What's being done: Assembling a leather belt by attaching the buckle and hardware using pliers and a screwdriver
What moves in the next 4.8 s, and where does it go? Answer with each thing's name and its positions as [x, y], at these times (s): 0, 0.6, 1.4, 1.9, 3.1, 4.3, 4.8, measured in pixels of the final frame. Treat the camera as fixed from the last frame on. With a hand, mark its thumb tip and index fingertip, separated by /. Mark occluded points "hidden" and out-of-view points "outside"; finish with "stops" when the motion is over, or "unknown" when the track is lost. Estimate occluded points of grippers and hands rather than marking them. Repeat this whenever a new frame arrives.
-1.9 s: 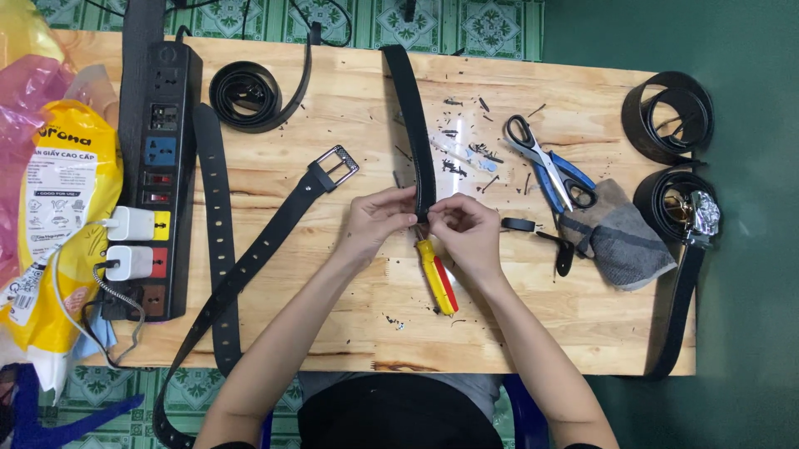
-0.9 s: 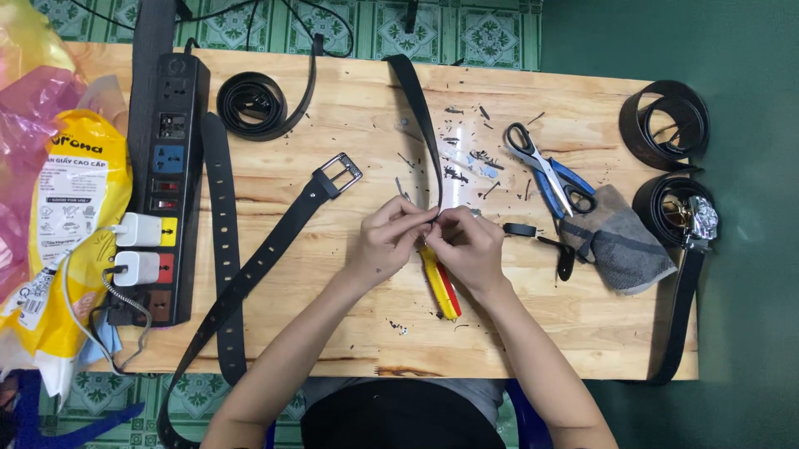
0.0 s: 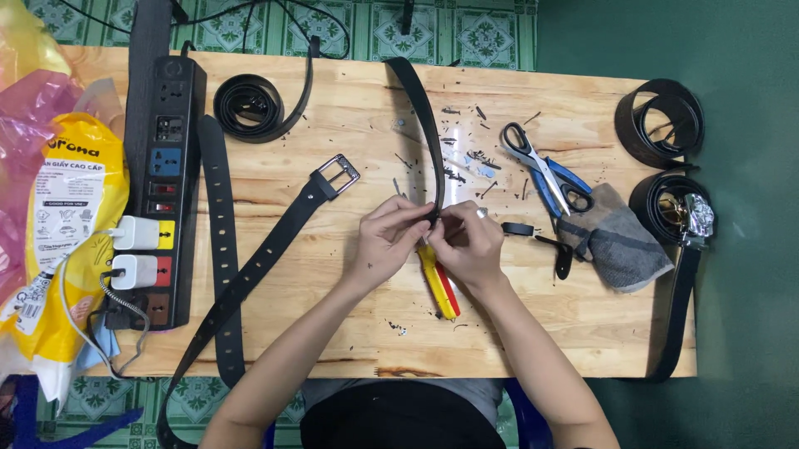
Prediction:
black leather belt strap without buckle: [428, 131] [424, 131] [429, 131] [423, 131] [417, 136] [404, 139] [407, 144]
left hand: [429, 220]/[432, 202] [429, 223]/[438, 211] [430, 222]/[432, 196] [431, 226]/[433, 208] [421, 224]/[409, 184] [423, 226]/[418, 190] [417, 226]/[413, 190]
right hand: [439, 220]/[443, 219] [436, 221]/[436, 228] [446, 218]/[450, 217] [436, 217]/[436, 217] [426, 221]/[439, 213] [421, 227]/[424, 216] [420, 241]/[421, 230]

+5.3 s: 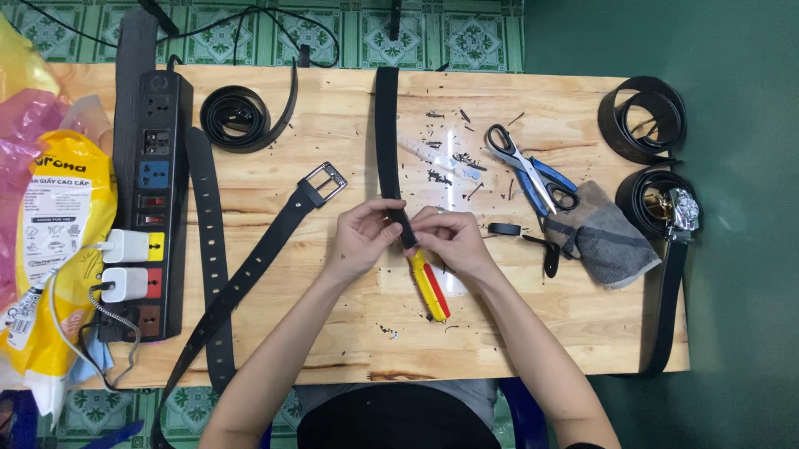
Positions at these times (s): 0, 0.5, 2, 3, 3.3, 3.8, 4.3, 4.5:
left hand: [406, 224]/[403, 199] [414, 230]/[413, 205] [411, 235]/[406, 198] [401, 222]/[398, 203] [394, 215]/[393, 200] [395, 215]/[396, 194] [404, 216]/[402, 192] [398, 209]/[403, 190]
right hand: [410, 239]/[405, 229] [412, 247]/[415, 235] [423, 235]/[421, 231] [431, 204]/[438, 207] [464, 197]/[464, 191] [457, 200]/[459, 197] [445, 216]/[444, 213] [436, 212]/[434, 208]

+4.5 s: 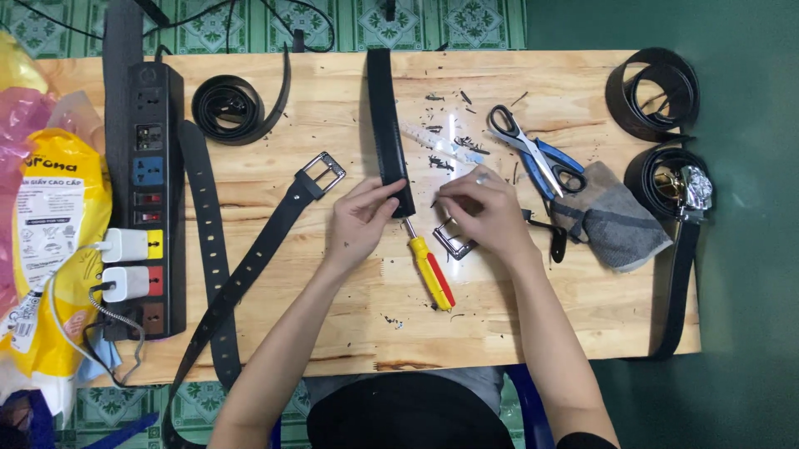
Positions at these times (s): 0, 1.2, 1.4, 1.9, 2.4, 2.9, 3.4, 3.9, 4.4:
black leather belt strap without buckle: [386, 132] [389, 129] [390, 129] [395, 132] [391, 135] [386, 137] [377, 136] [359, 141] [365, 149]
left hand: [398, 199]/[403, 179] [403, 200]/[409, 186] [405, 201]/[411, 186] [403, 206]/[415, 194] [403, 209]/[407, 183] [403, 209]/[394, 168] [402, 210]/[391, 164] [402, 208]/[373, 193] [412, 214]/[395, 212]
right hand: [438, 200]/[436, 196] [408, 213]/[408, 208] [407, 219]/[413, 207] [411, 215]/[426, 195] [423, 210]/[431, 190] [425, 216]/[415, 207] [408, 223]/[406, 215] [403, 233]/[401, 240] [414, 231]/[406, 234]

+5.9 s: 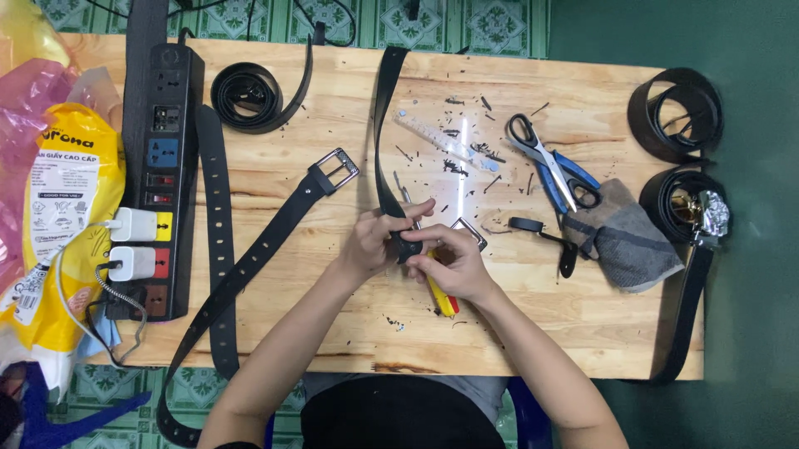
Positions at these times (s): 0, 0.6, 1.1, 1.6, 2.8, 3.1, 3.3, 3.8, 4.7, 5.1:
left hand: [425, 231]/[416, 227] [419, 224]/[412, 224] [421, 229]/[411, 215] [428, 226]/[419, 193] [417, 217]/[421, 211] [416, 219]/[422, 212] [414, 225]/[421, 215] [422, 227]/[427, 217] [422, 220]/[424, 214] [411, 226]/[406, 222]
right hand: [408, 260]/[404, 238] [414, 252]/[414, 229] [414, 237]/[420, 222] [433, 223]/[428, 219] [433, 223]/[437, 200] [433, 225]/[451, 193] [436, 223]/[464, 197] [431, 227]/[458, 193] [437, 219]/[458, 191] [461, 206]/[475, 187]

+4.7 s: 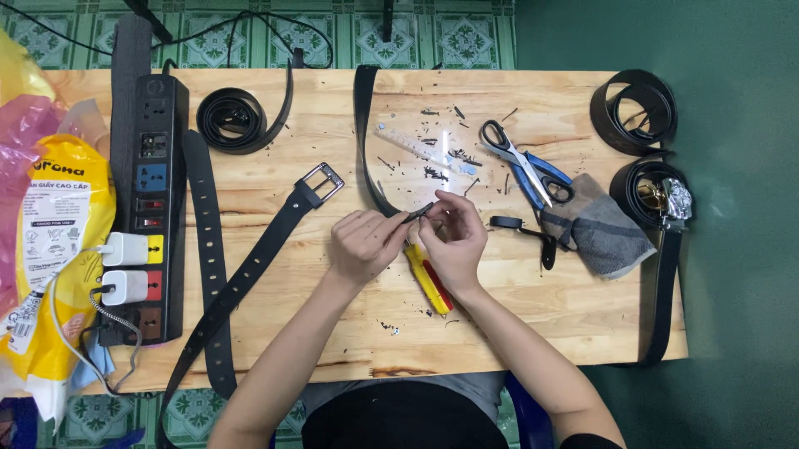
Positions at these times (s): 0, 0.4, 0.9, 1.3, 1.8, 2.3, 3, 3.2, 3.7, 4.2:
black leather belt strap without buckle: [362, 160] [372, 153] [383, 152] [371, 152] [364, 153] [367, 155] [356, 152] [360, 151] [362, 150] [352, 151]
small black leather tab with holes: [547, 247] [547, 247] [547, 247] [547, 247] [547, 247] [542, 239] [427, 233] [434, 233] [421, 238] [423, 236]
left hand: [406, 221]/[407, 215] [396, 227]/[391, 225] [414, 221]/[420, 215] [410, 216]/[415, 219] [403, 216]/[411, 219] [403, 217]/[411, 224] [393, 211]/[402, 215] [393, 208]/[401, 214] [398, 217]/[406, 211] [392, 214]/[398, 219]
right hand: [420, 220]/[437, 191] [441, 206]/[452, 187] [415, 212]/[430, 189] [412, 224]/[420, 196] [409, 225]/[414, 196] [535, 248]/[544, 223] [418, 228]/[432, 202] [425, 228]/[434, 214] [409, 234]/[418, 209] [423, 233]/[424, 244]

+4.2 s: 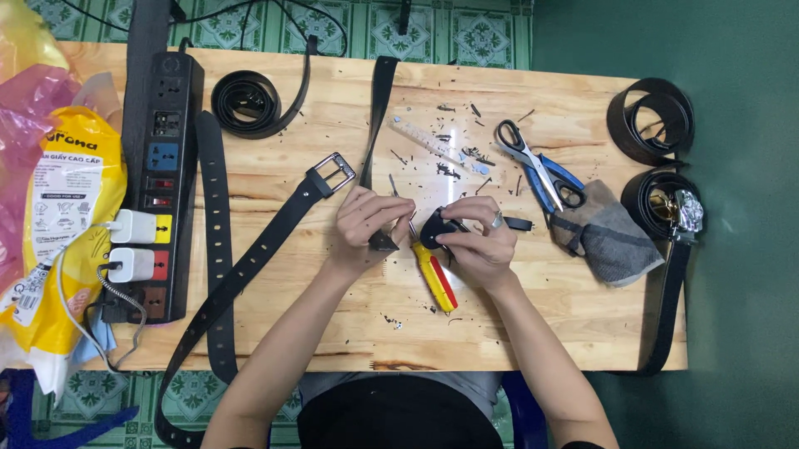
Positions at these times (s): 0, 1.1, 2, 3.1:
left hand: [407, 208]/[414, 213] [409, 211]/[420, 218] [413, 215]/[427, 215] [419, 217]/[436, 213]
right hand: [438, 229]/[437, 241] [434, 225]/[430, 210] [424, 222]/[428, 207] [431, 224]/[438, 209]

